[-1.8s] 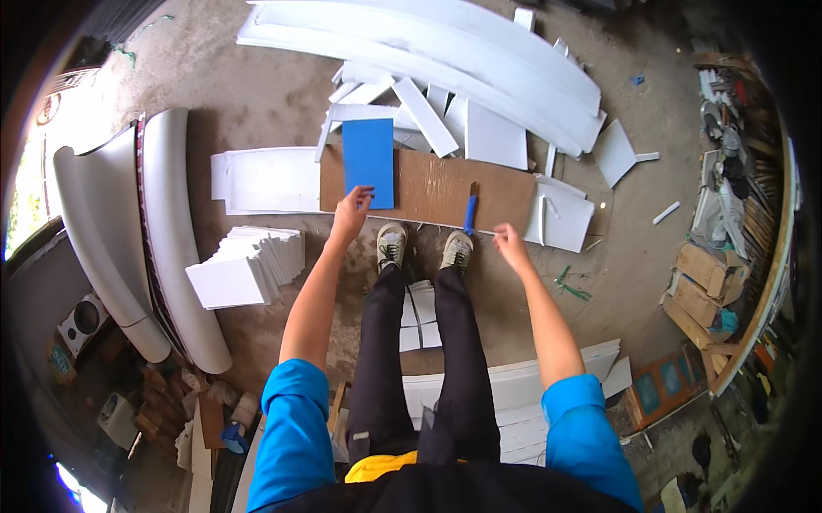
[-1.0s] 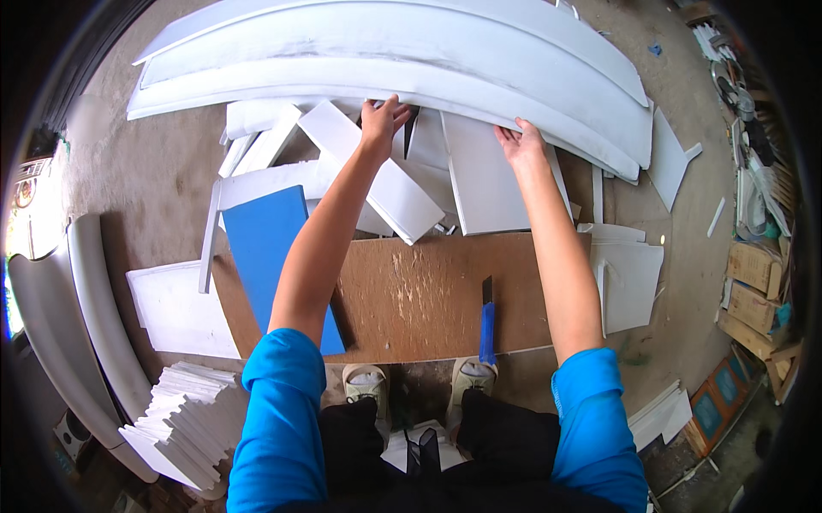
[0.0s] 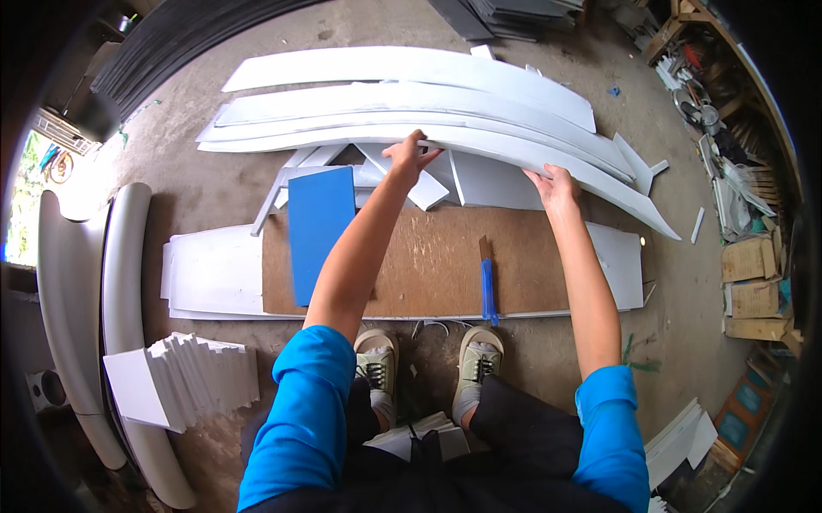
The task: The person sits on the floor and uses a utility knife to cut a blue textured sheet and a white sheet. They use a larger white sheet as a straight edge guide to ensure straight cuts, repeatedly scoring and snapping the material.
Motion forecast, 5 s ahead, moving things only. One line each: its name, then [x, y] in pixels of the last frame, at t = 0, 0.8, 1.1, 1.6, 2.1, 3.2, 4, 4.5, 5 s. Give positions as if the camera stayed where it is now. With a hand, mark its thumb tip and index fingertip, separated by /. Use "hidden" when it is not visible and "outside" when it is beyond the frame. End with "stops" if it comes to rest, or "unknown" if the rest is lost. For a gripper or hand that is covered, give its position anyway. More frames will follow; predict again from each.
long white foam sheet: [443, 135] [510, 123] [450, 116] [516, 112] [614, 96] hidden [441, 165] [453, 191] [507, 225]
left hand: [424, 131]/[399, 145] [405, 131]/[402, 127] [479, 143]/[477, 142] [425, 139]/[422, 132] outside unknown
right hand: [546, 164]/[550, 155] [651, 197]/[641, 183] [563, 158]/[550, 149] [607, 150]/[607, 136] unknown

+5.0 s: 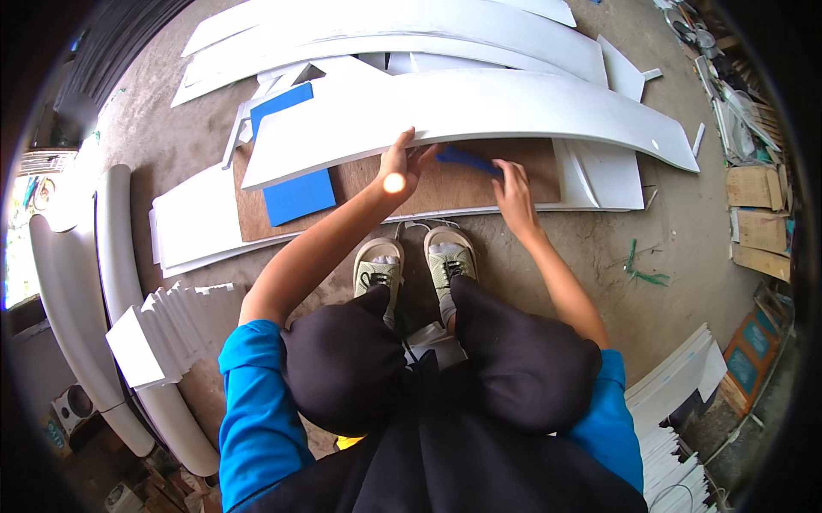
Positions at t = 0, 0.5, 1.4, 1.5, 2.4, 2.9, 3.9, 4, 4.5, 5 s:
blue rectangular template board: [299, 196] [299, 196] [299, 196] [299, 196] [299, 196] [299, 196] [284, 155] [287, 156] [262, 125] [412, 139]
blue utility knife: [470, 160] [483, 166] [434, 164] [414, 181] [416, 193] [421, 195] [405, 181] [404, 181] [416, 164] [550, 103]
long white foam sheet: [475, 106] [453, 110] [464, 115] stops
left hand: [413, 129]/[416, 131] [273, 176]/[262, 186] [363, 160]/[362, 148] [384, 152]/[401, 154] [395, 160]/[392, 168] [403, 172]/[403, 178] [298, 189]/[257, 195] [300, 189]/[261, 196] [261, 158]/[240, 159] [370, 123]/[366, 111]
right hand: [495, 180]/[497, 161] [501, 173]/[493, 165] [446, 183]/[431, 164] [434, 202]/[411, 184] [423, 203]/[426, 224] [428, 203]/[433, 226] [404, 187]/[402, 187] [405, 189]/[403, 188] [417, 174]/[414, 168] [546, 104]/[542, 103]

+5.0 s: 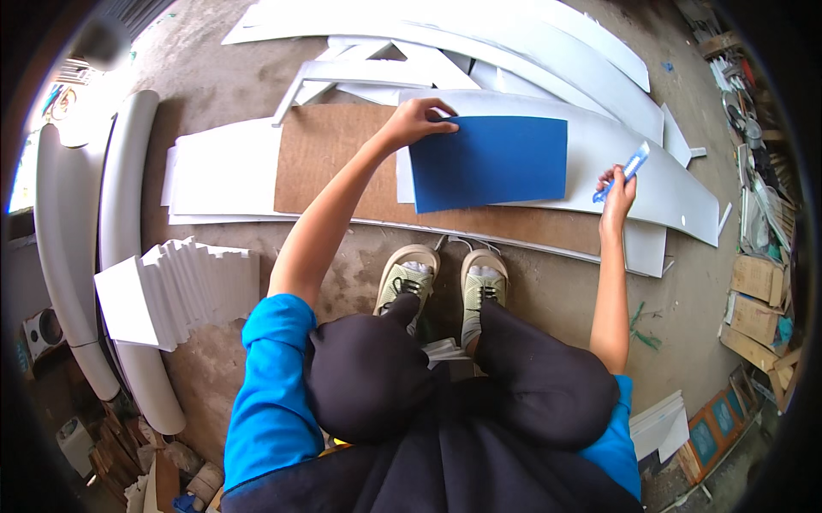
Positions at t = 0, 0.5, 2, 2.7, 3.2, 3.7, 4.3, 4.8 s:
blue rectangular template board: [491, 160] [502, 166] [445, 163] [444, 163] [448, 161] [442, 160] [444, 160] [437, 161]
blue utility knife: [624, 171] [601, 166] [540, 155] [537, 153] [534, 152] stops
long white foam sheet: [574, 156] [545, 144] [513, 135] [516, 133] [572, 159] stops
left hand: [455, 131]/[451, 116] [414, 170]/[396, 149] [372, 172]/[369, 153] [379, 173]/[363, 156] [376, 174]/[364, 143] [385, 177]/[358, 144] [459, 209]/[459, 150] [511, 205]/[505, 150]
right hand: [618, 169]/[614, 166] [595, 167]/[591, 173] [514, 164]/[537, 163] [511, 162]/[534, 163] [509, 162]/[530, 162] stops

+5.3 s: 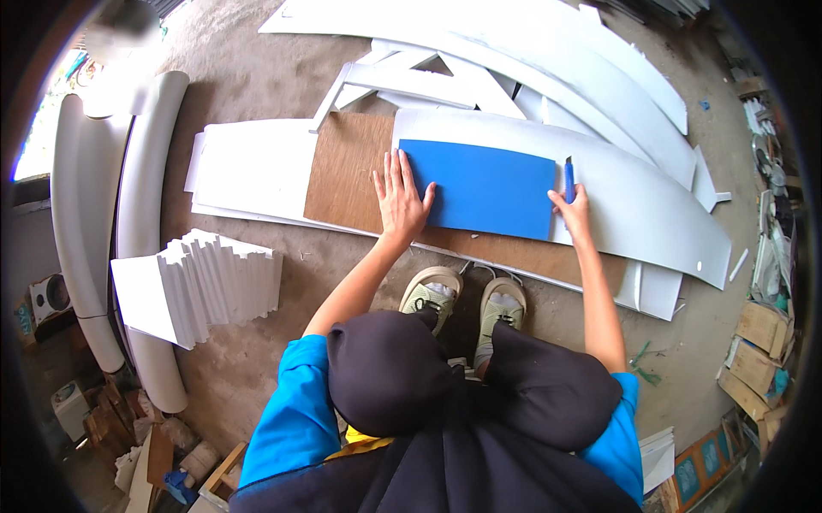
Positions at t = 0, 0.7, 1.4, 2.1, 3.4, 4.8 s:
blue utility knife: [569, 183] [622, 202] [555, 186] [546, 172] [557, 187] [558, 181]
left hand: [435, 186]/[400, 155] [633, 179]/[603, 178] [535, 192]/[538, 169] [534, 190]/[542, 165] stops
right hand: [548, 191]/[565, 192] [619, 208]/[597, 218] [554, 198]/[563, 190] [546, 183]/[552, 180] [557, 199]/[562, 203] [557, 190]/[562, 190]

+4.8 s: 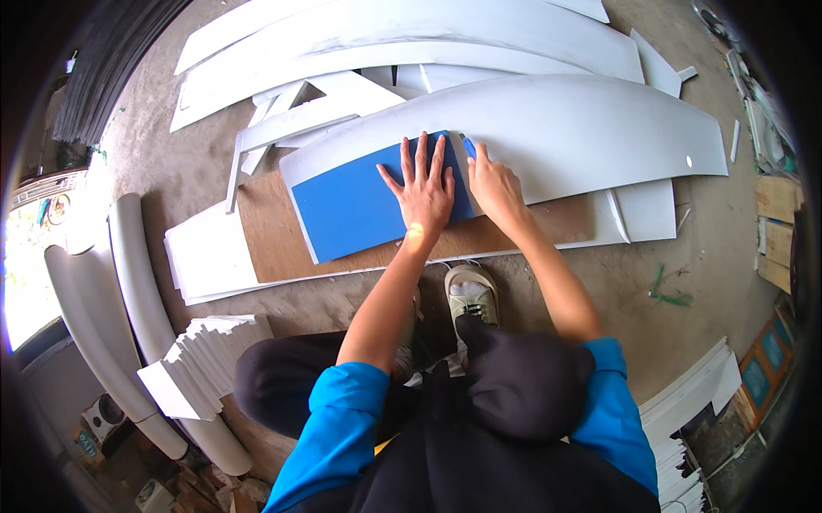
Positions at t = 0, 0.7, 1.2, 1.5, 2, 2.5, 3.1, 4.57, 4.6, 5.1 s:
blue utility knife: [469, 149] [470, 194] [483, 224] [459, 145] [455, 142] [480, 226] [485, 181] [479, 98] [479, 102] [482, 184]
long white foam sheet: [516, 141] [516, 141] [516, 141] [516, 141] [516, 141] [516, 141] [516, 141] [530, 165] [530, 168] [521, 170]
left hand: [447, 171]/[442, 139] [448, 172]/[441, 140] [446, 170]/[439, 138] [450, 172]/[444, 141] [448, 171]/[442, 138] [447, 169]/[440, 138] [346, 205]/[303, 207] [414, 154]/[388, 131] [414, 160]/[389, 137] [313, 222]/[284, 241]
right hand: [471, 160]/[479, 156] [470, 202]/[478, 195] [487, 233]/[497, 229] [462, 154]/[472, 150] [455, 150]/[465, 149] [481, 235]/[490, 234] [467, 187]/[488, 174] [476, 114]/[485, 98] [477, 119]/[486, 103] [462, 193]/[475, 182]

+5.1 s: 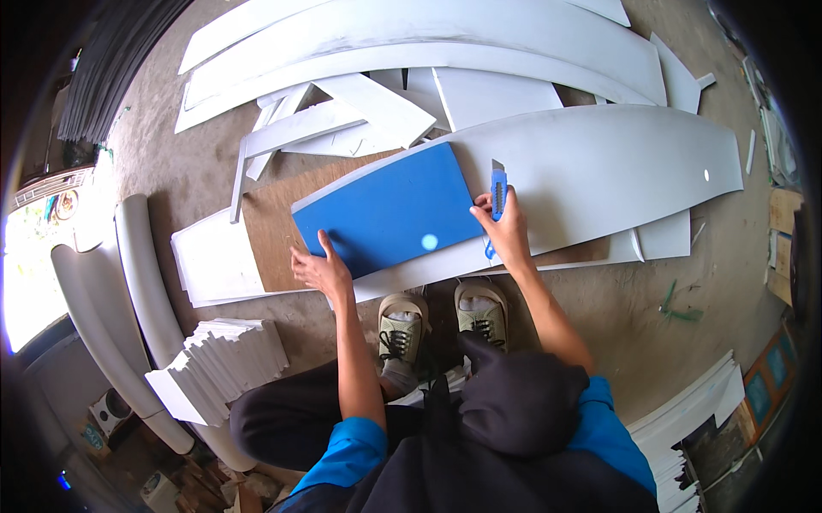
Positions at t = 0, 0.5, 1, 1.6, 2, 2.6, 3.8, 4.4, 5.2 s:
blue utility knife: [497, 199] [497, 195] [509, 193] [501, 208] [499, 209] [509, 190] [484, 203] [457, 147] [462, 152]
left hand: [321, 232]/[292, 250] [332, 210]/[290, 224] [333, 206]/[288, 220] [329, 212]/[289, 220] [328, 211]/[288, 219] [361, 196]/[314, 189] [432, 137]/[423, 139] stops
right hand: [476, 208]/[490, 196] [476, 206]/[489, 195] [488, 201]/[499, 191] [479, 219]/[494, 207] [478, 220]/[493, 207] [501, 195]/[508, 197] [491, 220]/[500, 207] [460, 158]/[469, 165] [465, 163]/[476, 170]

